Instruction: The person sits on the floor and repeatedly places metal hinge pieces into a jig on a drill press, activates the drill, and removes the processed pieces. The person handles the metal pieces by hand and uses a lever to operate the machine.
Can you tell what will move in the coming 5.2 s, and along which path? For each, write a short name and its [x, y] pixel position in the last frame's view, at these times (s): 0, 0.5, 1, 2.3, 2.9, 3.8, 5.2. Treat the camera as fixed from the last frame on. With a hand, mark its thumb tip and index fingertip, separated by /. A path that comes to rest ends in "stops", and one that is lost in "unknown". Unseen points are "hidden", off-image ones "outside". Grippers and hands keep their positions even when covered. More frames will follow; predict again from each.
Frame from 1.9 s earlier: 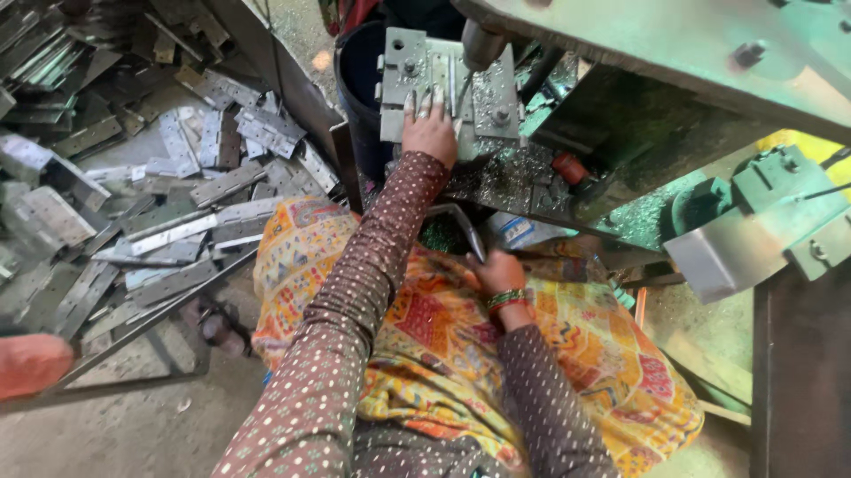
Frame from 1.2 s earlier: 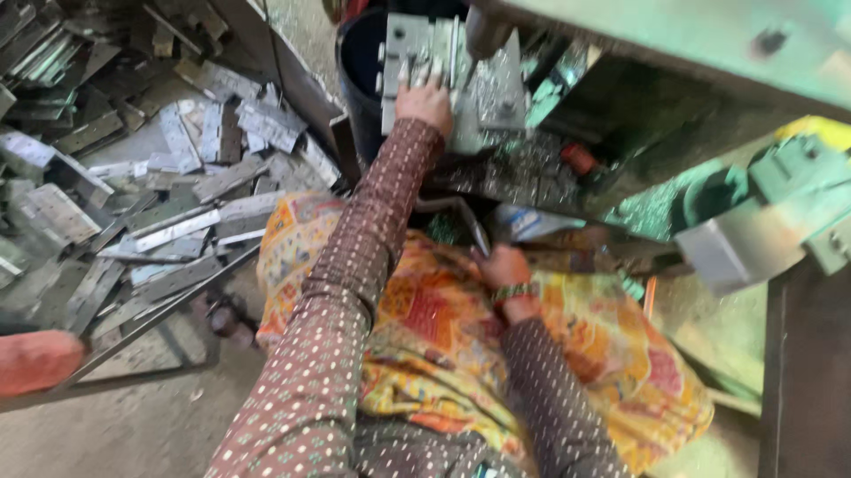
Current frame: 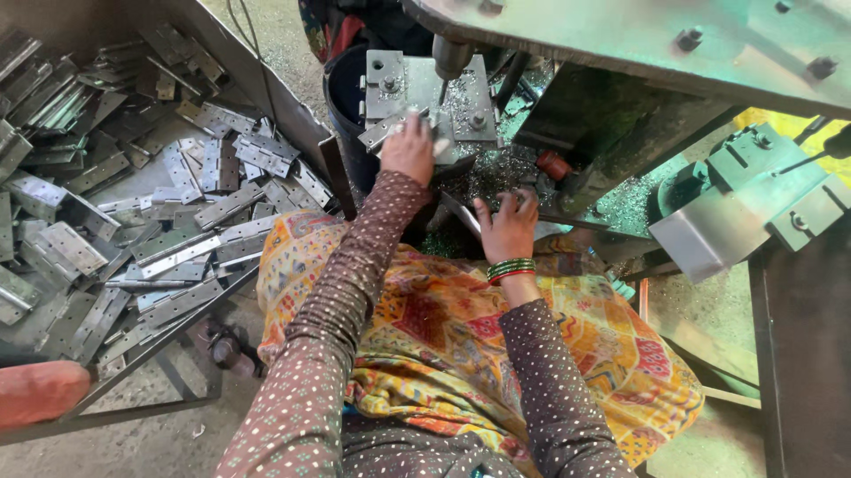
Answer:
bent metal lever handle: [467, 216] [467, 216] [471, 216] [464, 235] [468, 222] [465, 223] [472, 213]
steel hinge: [392, 129] [425, 124] [431, 111] [425, 100] [430, 88] [421, 60] [424, 70]
steel hinge: [175, 252] [175, 252] [175, 252] [175, 252] [175, 252] [175, 252] [138, 262]
left hand: [418, 139]/[415, 114] [447, 162]/[426, 136] [450, 143]/[430, 134] [431, 131]/[421, 124] [436, 128]/[433, 129] [429, 113]/[427, 118] [199, 256]/[159, 230]
right hand: [477, 199]/[503, 195] [472, 205]/[495, 205] [462, 221]/[488, 229] [458, 245]/[480, 252] [462, 243]/[485, 247] [459, 242]/[484, 245] [468, 232]/[495, 238]

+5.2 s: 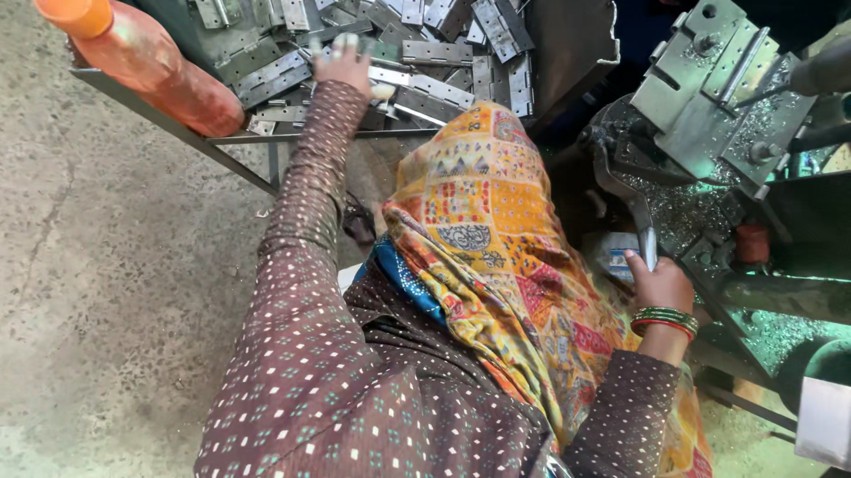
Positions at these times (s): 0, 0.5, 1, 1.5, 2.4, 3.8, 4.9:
bent metal lever handle: [646, 239] [650, 243] [636, 242] [634, 243] [637, 240] [645, 232] [623, 244]
steel hinge: [366, 66] [376, 76] [588, 55] [707, 142] [698, 124] [735, 96] [733, 96]
left hand: [386, 94]/[373, 45] [373, 89]/[373, 83] [554, 79]/[561, 66] [661, 170]/[677, 147] [662, 158]/[659, 147] [680, 140]/[675, 137] [680, 139]/[670, 138]
right hand: [629, 253]/[644, 277] [631, 252]/[642, 278] [618, 252]/[634, 272] [615, 253]/[632, 269] [618, 252]/[631, 270] [623, 248]/[638, 270] [609, 255]/[621, 275]

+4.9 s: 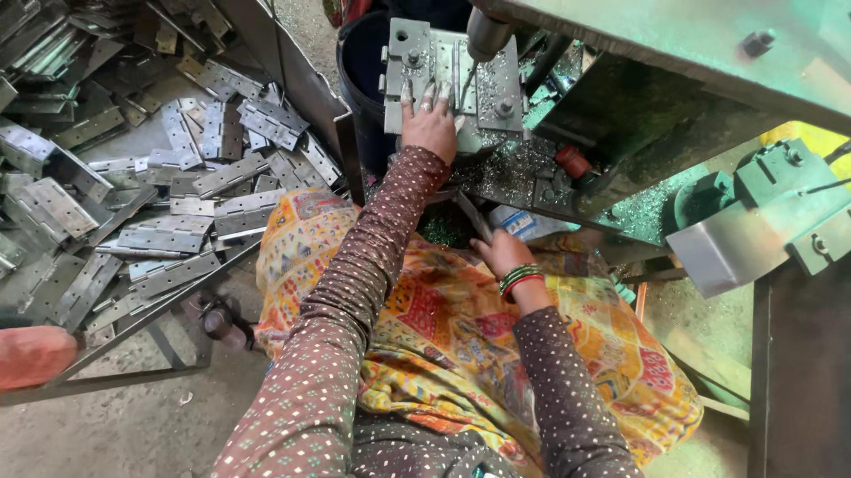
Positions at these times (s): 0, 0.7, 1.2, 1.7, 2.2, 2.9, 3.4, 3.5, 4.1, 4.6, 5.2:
bent metal lever handle: [479, 223] [484, 223] [493, 213] [487, 215] [486, 213] [483, 204] [480, 228] [486, 212] [477, 228] [479, 229] [478, 235]
steel hinge: [453, 80] [452, 65] [476, 146] [407, 114] [455, 116] [456, 113] [454, 111] [456, 103] [450, 92] [456, 71] [454, 50]
left hand: [453, 125]/[448, 127] [449, 119]/[445, 116] [465, 155]/[460, 151] [435, 124]/[436, 99] [462, 159]/[447, 139] [453, 141]/[445, 123] [449, 147]/[444, 133] [447, 142]/[443, 132] [448, 132]/[440, 128] [451, 123]/[447, 120] [451, 108]/[443, 106]
right hand: [474, 239]/[496, 247] [477, 233]/[499, 240] [511, 188]/[530, 187] [503, 194]/[524, 195] [494, 201]/[514, 204] [476, 227]/[498, 228] [474, 243]/[493, 247] [478, 234]/[498, 237] [471, 240]/[491, 246] [471, 248]/[492, 258] [472, 247]/[494, 258]

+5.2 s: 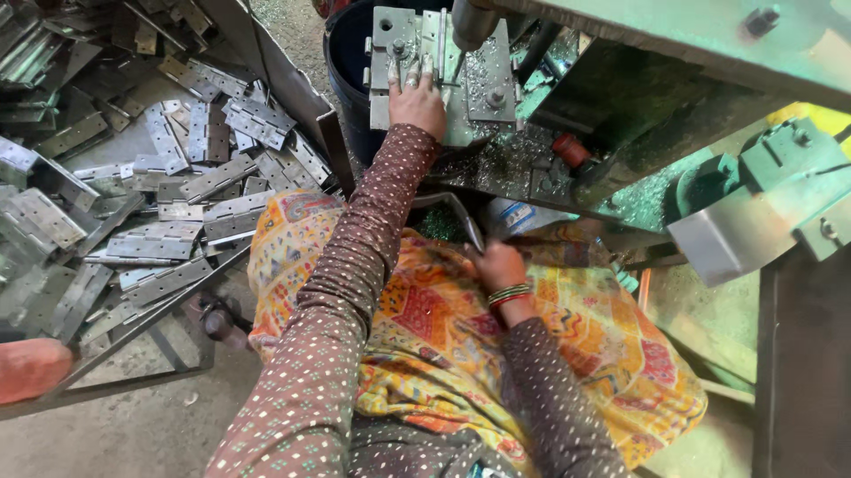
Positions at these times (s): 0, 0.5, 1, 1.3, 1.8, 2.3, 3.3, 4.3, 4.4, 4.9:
bent metal lever handle: [472, 232] [485, 214] [481, 212] [479, 214] [477, 218] [474, 217] [472, 221] [480, 215] [473, 234] [481, 210]
steel hinge: [238, 212] [238, 212] [254, 196] [231, 179] [215, 151] [417, 116] [438, 103] [445, 75] [442, 73] [445, 62]
left hand: [440, 105]/[432, 102] [355, 146]/[341, 129] [252, 223]/[248, 190] [254, 215]/[249, 185] [235, 171]/[217, 159] [426, 137]/[416, 113] [442, 138]/[438, 129] [448, 118]/[446, 114] stops
right hand: [467, 244]/[488, 254] [477, 232]/[505, 238] [473, 229]/[497, 239] [473, 232]/[497, 242] [472, 238]/[496, 244] [470, 239]/[493, 245] [469, 244]/[489, 248] [470, 238]/[493, 246] [466, 248]/[488, 257] [476, 231]/[500, 236]

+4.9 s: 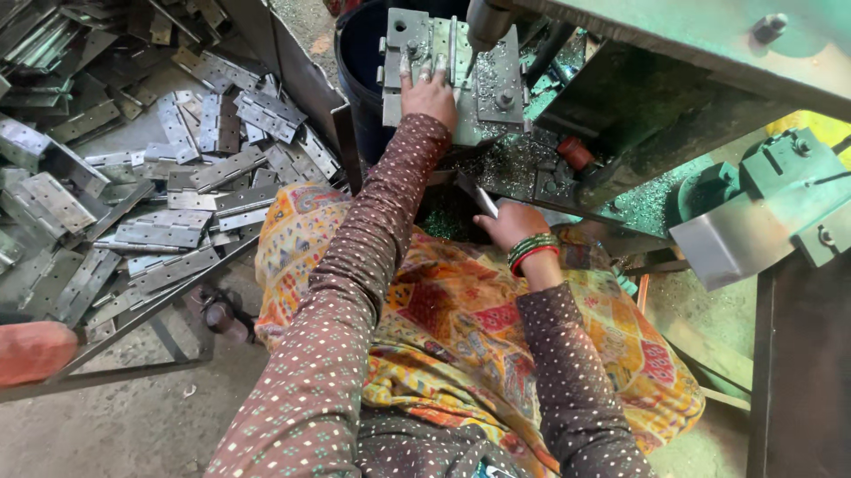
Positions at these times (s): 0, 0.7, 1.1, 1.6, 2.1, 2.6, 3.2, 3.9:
bent metal lever handle: [484, 202] [481, 205] [481, 207] [482, 204] [480, 201] [477, 218] [476, 207] [479, 194]
steel hinge: [451, 50] [457, 104] [466, 118] [427, 95] [448, 102] [449, 104] [442, 84] [446, 77]
left hand: [449, 108]/[445, 105] [452, 141]/[453, 128] [461, 118]/[456, 109] [424, 116]/[411, 88] [454, 142]/[442, 116] [447, 136]/[441, 121] [448, 122]/[436, 112] [446, 116]/[440, 112]

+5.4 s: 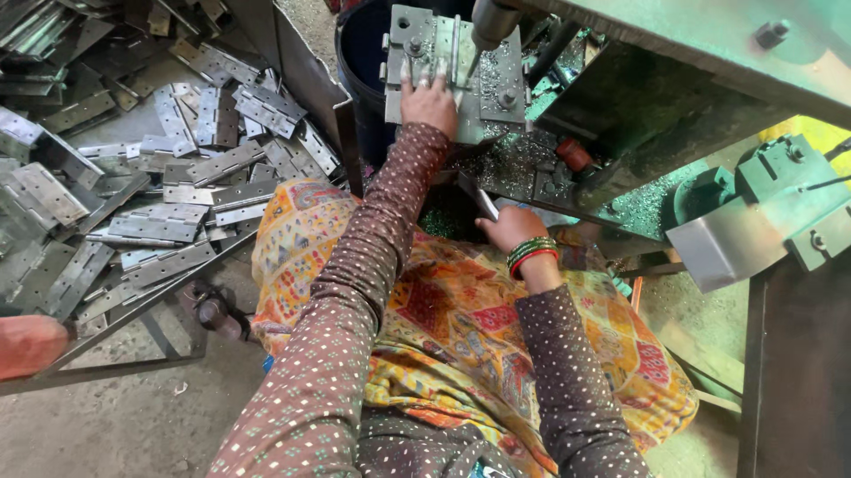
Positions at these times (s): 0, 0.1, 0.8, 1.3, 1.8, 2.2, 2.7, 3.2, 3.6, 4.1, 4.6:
bent metal lever handle: [485, 204] [485, 215] [489, 206] [491, 209] [485, 217] [484, 214] [484, 209] [474, 228] [481, 208] [482, 213] [475, 233]
steel hinge: [226, 163] [226, 163] [226, 163] [230, 157] [221, 128] [411, 95] [450, 125] [448, 101] [449, 98] [450, 95] [448, 81]
left hand: [450, 112]/[447, 104] [451, 102]/[448, 96] [315, 130]/[296, 117] [227, 171]/[219, 153] [234, 141]/[232, 139] [425, 125]/[420, 106] [458, 151]/[444, 138] [458, 135]/[446, 123] [454, 146]/[444, 121] [450, 135]/[442, 127] [447, 131]/[440, 126]
right hand: [479, 227]/[502, 234] [475, 234]/[497, 242] [482, 226]/[508, 234] [484, 230]/[509, 238] [479, 236]/[502, 245] [475, 234]/[498, 240] [477, 229]/[499, 232] [468, 240]/[488, 244] [477, 231]/[495, 229] [477, 232]/[497, 234] [468, 250]/[488, 256]

